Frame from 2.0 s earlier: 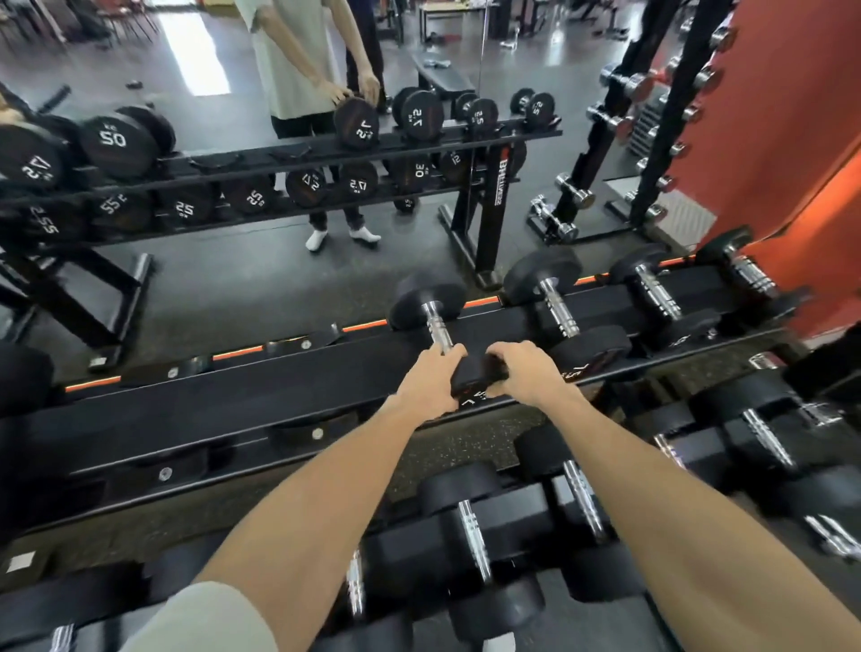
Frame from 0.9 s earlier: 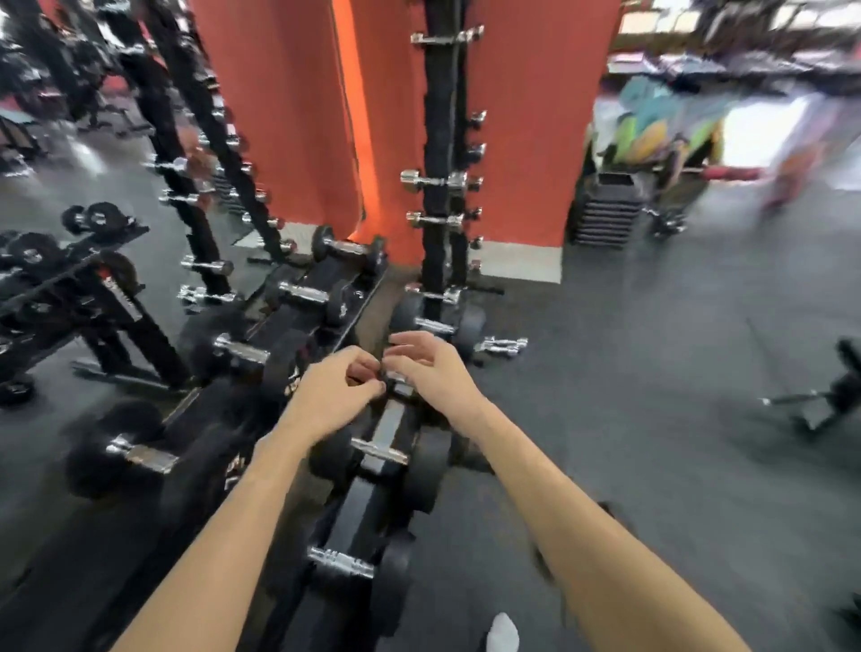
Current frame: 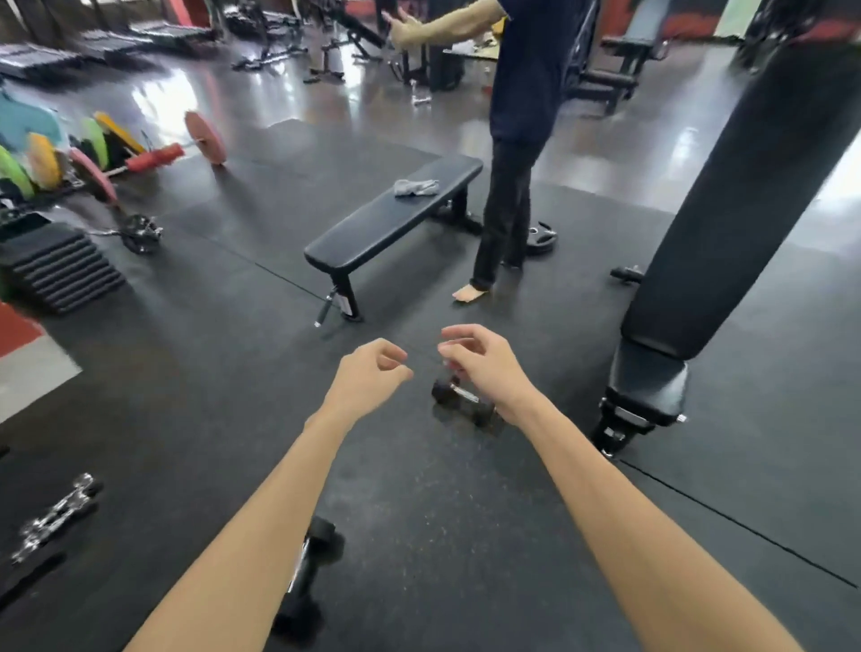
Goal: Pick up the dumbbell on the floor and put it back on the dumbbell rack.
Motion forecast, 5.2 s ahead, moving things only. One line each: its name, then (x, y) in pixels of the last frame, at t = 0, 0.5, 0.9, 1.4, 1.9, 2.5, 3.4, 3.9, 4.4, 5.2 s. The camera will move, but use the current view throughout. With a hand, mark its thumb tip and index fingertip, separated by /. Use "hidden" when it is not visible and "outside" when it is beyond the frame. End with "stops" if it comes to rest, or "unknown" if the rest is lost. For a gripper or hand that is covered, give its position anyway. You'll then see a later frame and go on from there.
black 12.5 kg dumbbell: (464, 398) (464, 398) (464, 398) (464, 398) (464, 398) (464, 398) (460, 387) (437, 382) (416, 383) (413, 384)
left hand: (409, 369)/(408, 359) (515, 243)/(518, 238) (616, 192)/(622, 185) (651, 161)/(653, 155) (584, 238)/(593, 239) (514, 375)/(504, 370) (484, 377)/(482, 367) (440, 359)/(435, 360) (413, 347)/(419, 361) (398, 354)/(405, 358)
right hand: (441, 352)/(440, 339) (539, 242)/(541, 235) (637, 193)/(643, 185) (661, 150)/(668, 141) (599, 233)/(604, 229) (528, 363)/(530, 362) (492, 381)/(491, 385) (443, 352)/(454, 371) (427, 344)/(426, 365) (417, 347)/(415, 358)

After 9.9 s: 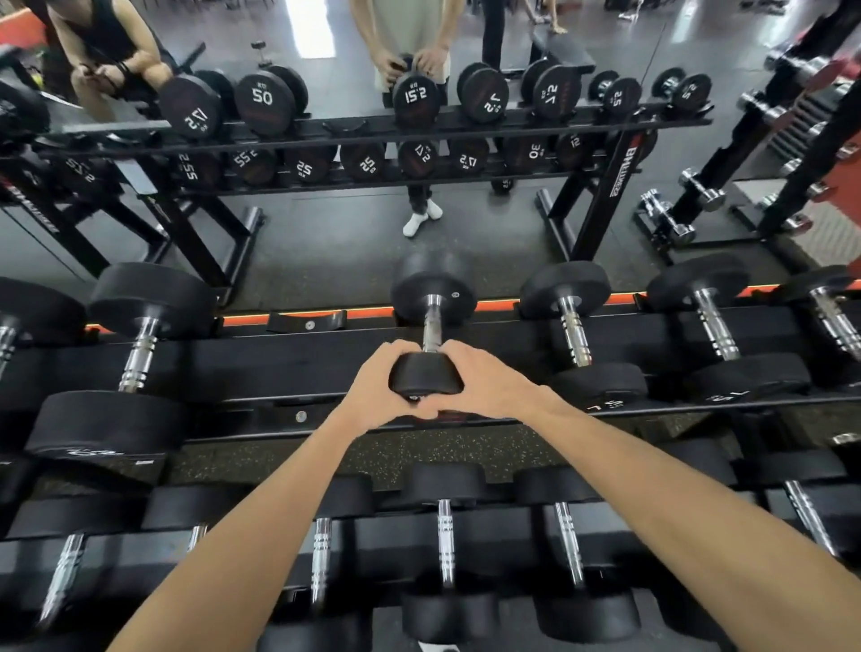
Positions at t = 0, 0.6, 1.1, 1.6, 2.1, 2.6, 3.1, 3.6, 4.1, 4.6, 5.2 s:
left hand: (436, 415)/(423, 359) (428, 424)/(422, 370) (540, 496)/(547, 467) outside unknown
right hand: (420, 404)/(436, 367) (452, 423)/(452, 370) (597, 460)/(595, 494) outside unknown

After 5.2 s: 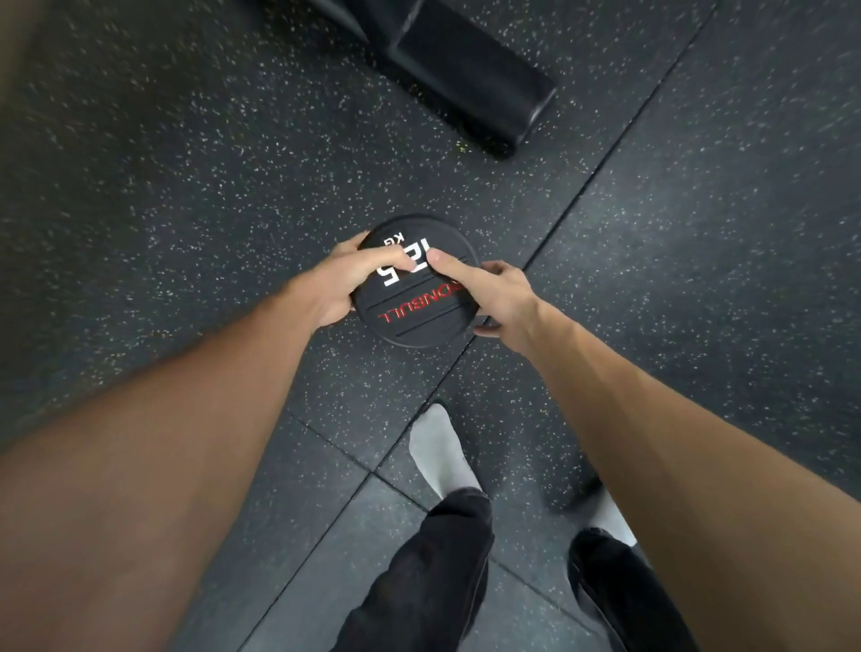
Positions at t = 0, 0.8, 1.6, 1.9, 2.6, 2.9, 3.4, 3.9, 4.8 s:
black 12.5 kg dumbbell: (417, 280) (419, 324) outside outside hidden hidden hidden hidden hidden
left hand: (413, 268)/(411, 249) (357, 271)/(395, 302) unknown
right hand: (427, 250)/(466, 268) (384, 298)/(414, 306) unknown

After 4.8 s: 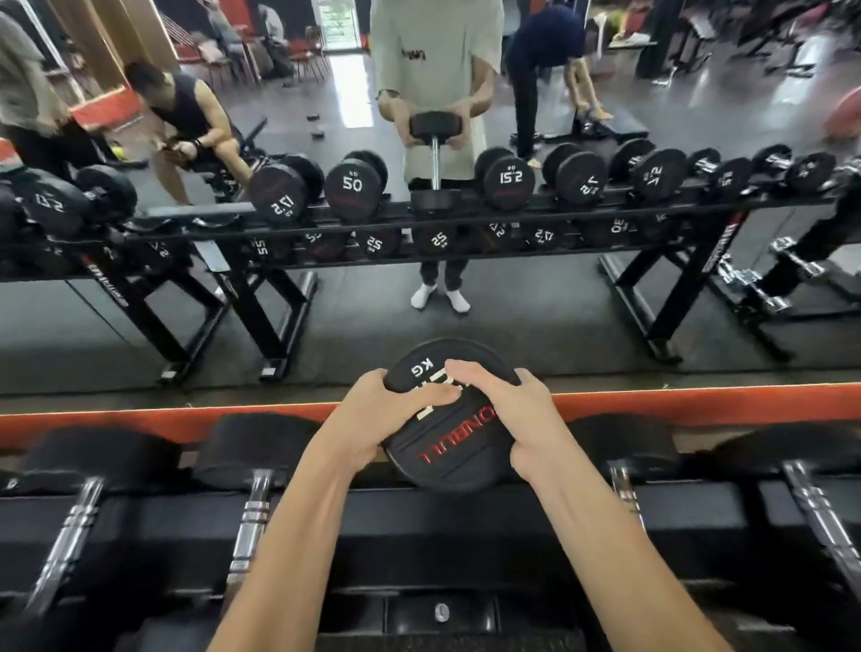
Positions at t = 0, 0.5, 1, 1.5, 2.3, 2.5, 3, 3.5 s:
black 12.5 kg dumbbell: (451, 415) (424, 478) (437, 539) (440, 550) (453, 569) (452, 578) (442, 569) (438, 550)
left hand: (455, 397)/(446, 393) (433, 464)/(412, 435) (442, 561)/(408, 506) outside/(396, 565) outside/(450, 609) outside/(454, 632) outside/(425, 644) outside/(423, 604)
right hand: (440, 370)/(470, 374) (406, 433)/(447, 423) (432, 525)/(467, 482) (447, 632)/(479, 557) outside/(479, 617) outside/(477, 640) outside/(450, 631) outside/(448, 596)

